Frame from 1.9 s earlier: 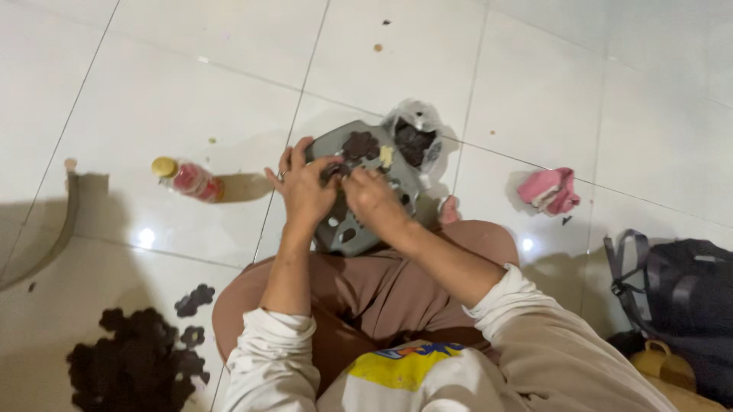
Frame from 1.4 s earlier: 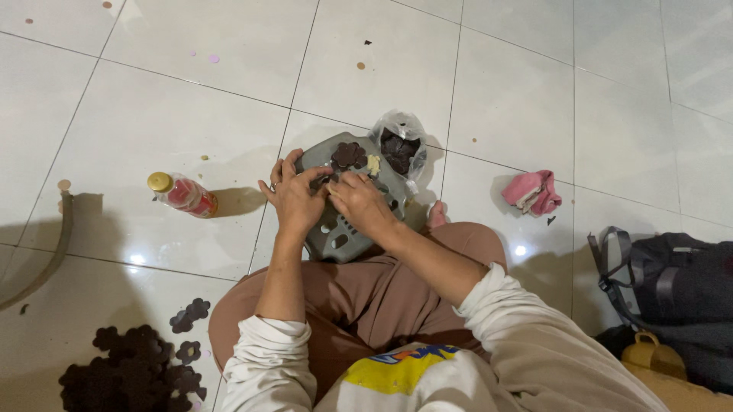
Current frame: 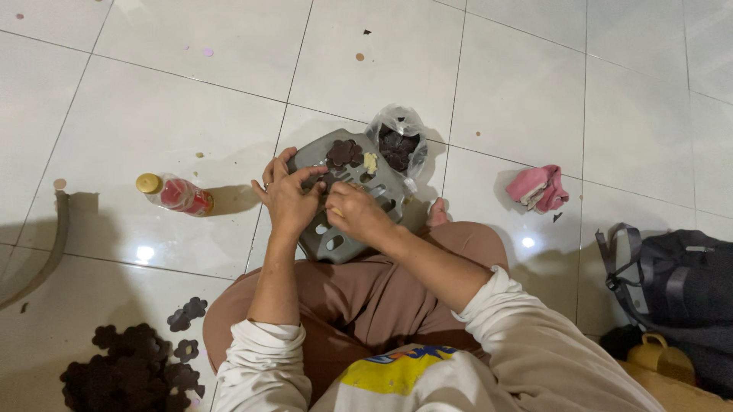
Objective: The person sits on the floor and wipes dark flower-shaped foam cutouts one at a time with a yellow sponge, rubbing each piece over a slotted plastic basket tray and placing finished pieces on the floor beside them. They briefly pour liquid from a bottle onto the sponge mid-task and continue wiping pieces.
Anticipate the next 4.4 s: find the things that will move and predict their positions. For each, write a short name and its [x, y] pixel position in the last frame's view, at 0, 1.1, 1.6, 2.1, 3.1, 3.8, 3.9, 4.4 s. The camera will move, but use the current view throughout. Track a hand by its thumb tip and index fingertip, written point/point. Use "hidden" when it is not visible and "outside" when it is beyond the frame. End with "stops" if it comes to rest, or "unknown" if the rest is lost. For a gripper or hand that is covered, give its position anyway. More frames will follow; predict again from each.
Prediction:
yellow sponge: hidden [347, 188] [347, 193] [376, 156] [416, 155] [402, 134] [402, 134] [392, 137]
dark flower-shaped foam cutout: [322, 182] [326, 176] [324, 177] [330, 169] hidden hidden hidden hidden
dark flower-shaped foam cutout: hidden hidden hidden hidden hidden [361, 135] [361, 136] [352, 181]
left hand: [323, 187]/[325, 171] [330, 181]/[329, 167] [327, 181]/[328, 167] [335, 173]/[331, 166] [284, 213]/[286, 199] [364, 148]/[356, 128] [363, 149]/[354, 131] [364, 183]/[351, 166]
right hand: [330, 214]/[331, 209] [336, 187]/[336, 182] [335, 193]/[334, 188] [363, 148]/[364, 143] [408, 145]/[409, 141] [392, 121]/[392, 117] [393, 124]/[393, 119] [386, 126]/[388, 122]

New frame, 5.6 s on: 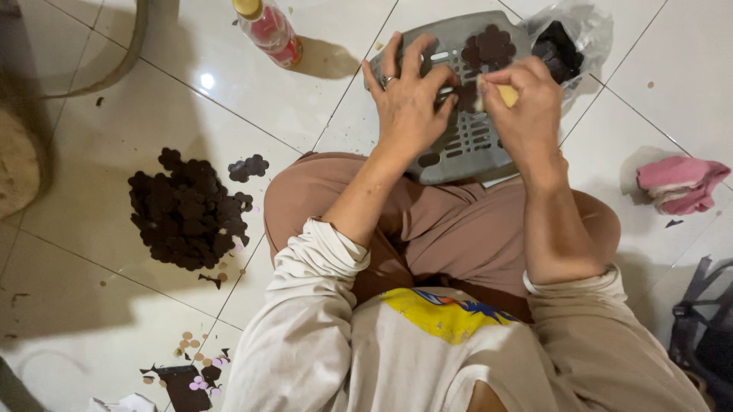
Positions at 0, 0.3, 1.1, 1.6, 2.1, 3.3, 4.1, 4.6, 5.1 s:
yellow sponge: [499, 95] [482, 100] [471, 91] [470, 71] [482, 66] [493, 76] [503, 70] [472, 100] [463, 103]
dark flower-shaped foam cutout: [463, 96] [454, 96] [449, 81] [448, 85] [451, 76] [457, 69] stops
left hand: [452, 101]/[450, 91] [450, 98]/[446, 91] [445, 91]/[449, 72] [440, 93]/[437, 73] [441, 84]/[436, 74] [455, 83]/[445, 67] [445, 77]/[442, 70] stops
right hand: [481, 85]/[485, 80] [471, 94]/[473, 86] [462, 102]/[465, 72] [456, 72]/[459, 66] [465, 65]/[466, 59] [481, 77]/[482, 70] [486, 70]/[489, 66] [460, 99]/[464, 97] [456, 100]/[456, 93]

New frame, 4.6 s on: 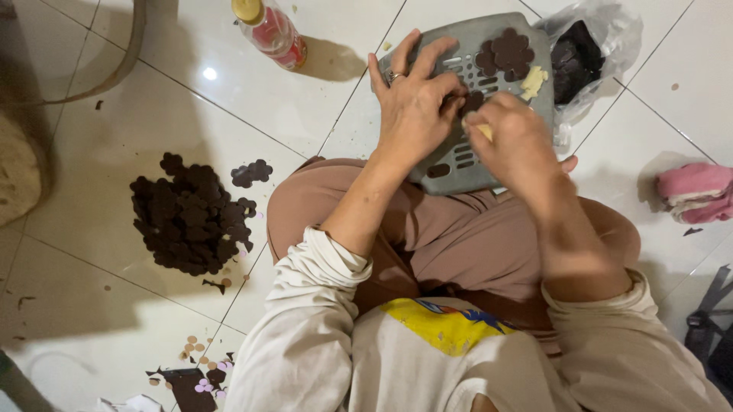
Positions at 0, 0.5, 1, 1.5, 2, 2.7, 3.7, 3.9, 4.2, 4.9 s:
yellow sponge: [483, 132] [474, 135] [545, 90] [519, 92] [521, 114] [511, 101] [503, 122] [527, 106] [501, 116] [500, 106]
left hand: [458, 103]/[457, 101] [455, 102]/[455, 100] [478, 120]/[470, 104] [474, 102]/[465, 100] [468, 102]/[458, 105] [465, 99]/[459, 103] [465, 98]/[458, 101] [466, 96]/[456, 99] [467, 94]/[457, 99] [474, 109]/[473, 99]
right hand: [471, 130]/[475, 128] [467, 132]/[467, 124] [528, 92]/[532, 83] [500, 94]/[506, 81] [505, 112]/[510, 109] [494, 98]/[498, 90] [490, 121]/[496, 116] [504, 106]/[512, 102] [487, 113]/[489, 107] [486, 101]/[493, 91]

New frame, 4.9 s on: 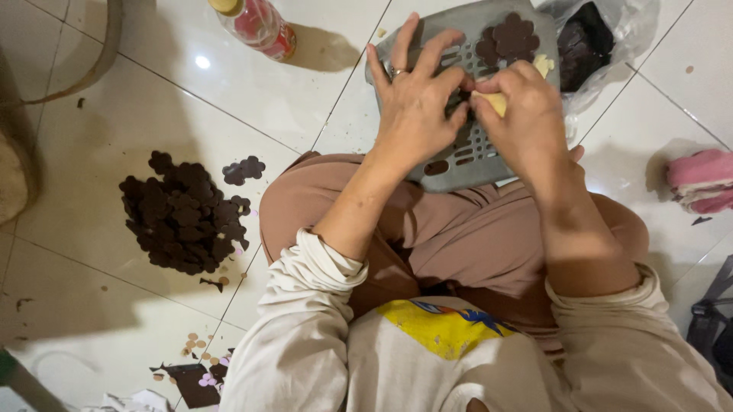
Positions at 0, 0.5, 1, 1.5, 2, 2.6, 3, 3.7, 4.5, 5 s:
yellow sponge: [491, 103] [513, 100] [528, 103] [498, 99] [524, 101] [499, 123] [488, 112] [483, 121] [494, 110] [501, 98]
dark flower-shaped foam cutout: [463, 98] [468, 103] [471, 110] [462, 104] [467, 102] [463, 104] [461, 102] [461, 101] [463, 105] [473, 116]
left hand: [462, 107]/[461, 97] [461, 100]/[462, 97] [465, 114]/[470, 104] [460, 98]/[448, 103] [458, 97]/[444, 106] [456, 99]/[443, 107] [456, 100]/[441, 106] [456, 99]/[442, 108] [458, 97]/[447, 100] [458, 104]/[458, 104]
right hand: [475, 97]/[484, 87] [489, 104]/[497, 96] [505, 108]/[509, 101] [480, 100]/[487, 84] [496, 105]/[500, 98] [482, 128]/[487, 124] [483, 109]/[483, 107] [472, 119]/[476, 112] [478, 108]/[481, 106] [483, 103]/[488, 94]

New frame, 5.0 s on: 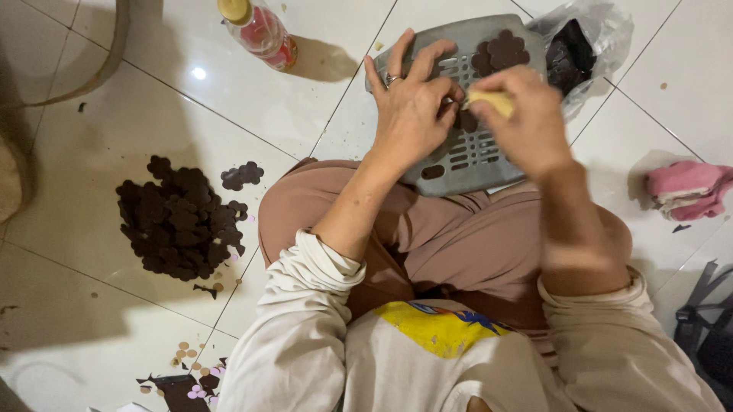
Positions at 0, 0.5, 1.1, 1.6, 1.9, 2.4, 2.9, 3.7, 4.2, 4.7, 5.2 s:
yellow sponge: [490, 102] [495, 112] [493, 115] [572, 69] [574, 71] [573, 93] [563, 93] [545, 97] [550, 106] [558, 104] [544, 87]
plastic bottle with yellow cap: [260, 33] [260, 33] [260, 33] [260, 33] [260, 33] [260, 33] [270, 43] [411, 35] [438, 21] [447, 9] [343, 19]
dark flower-shaped foam cutout: [465, 116] [466, 117] [464, 118] [463, 111] [455, 106] [218, 178] [225, 192] [234, 214] stops
left hand: [450, 108]/[450, 107] [447, 110]/[445, 97] [447, 114]/[447, 102] [470, 131]/[469, 111] [469, 127]/[463, 121] [235, 192]/[228, 184] [335, 88]/[238, 28] [454, 90]/[510, 63] [537, 78]/[547, 68] [553, 73]/[568, 56] [382, 66]/[359, 11]
right hand: [474, 106]/[478, 99] [486, 112]/[490, 108] [481, 114]/[484, 111] [563, 64]/[567, 53] [564, 70]/[569, 60] [565, 92]/[572, 79] [558, 86]/[563, 74] [566, 93]/[556, 73] [577, 85]/[560, 71] [582, 86]/[574, 67] [564, 73]/[563, 52]

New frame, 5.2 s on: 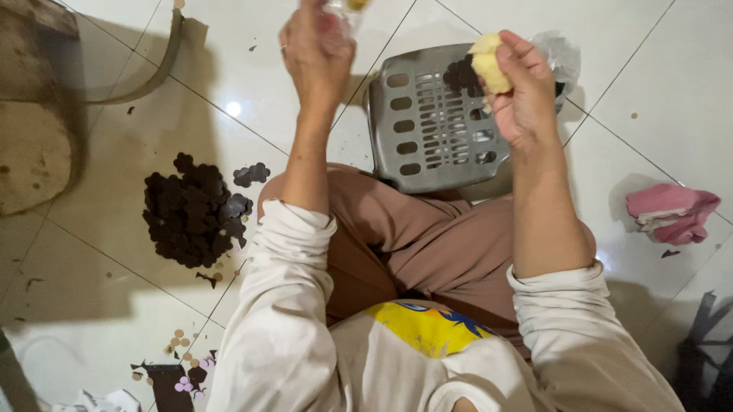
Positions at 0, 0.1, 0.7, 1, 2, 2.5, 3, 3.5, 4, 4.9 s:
yellow sponge: [490, 64] [496, 55] [513, 38] [510, 39] [503, 28] [428, 72] [437, 88] [429, 99] [413, 88] [435, 74]
plastic bottle with yellow cap: [334, 23] [315, 23] [319, 42] stops
dark flower-shaped foam cutout: hidden hidden [454, 67] [454, 67] [448, 59] [402, 80] [409, 75] stops
left hand: [349, 40]/outside [337, 30]/outside [360, 36]/outside [458, 84]/[458, 44] [452, 82]/[447, 43] [400, 101]/[400, 68] [396, 96]/[395, 72] [401, 84]/[394, 66] stops
right hand: [503, 49]/[504, 35] [509, 43]/[510, 28] [530, 23]/[530, 10] [526, 23]/[527, 8] [521, 9]/outside [416, 76]/[422, 63] [421, 88]/[426, 82] [419, 102]/[421, 96] [414, 96]/[413, 91] [421, 71]/[425, 66]

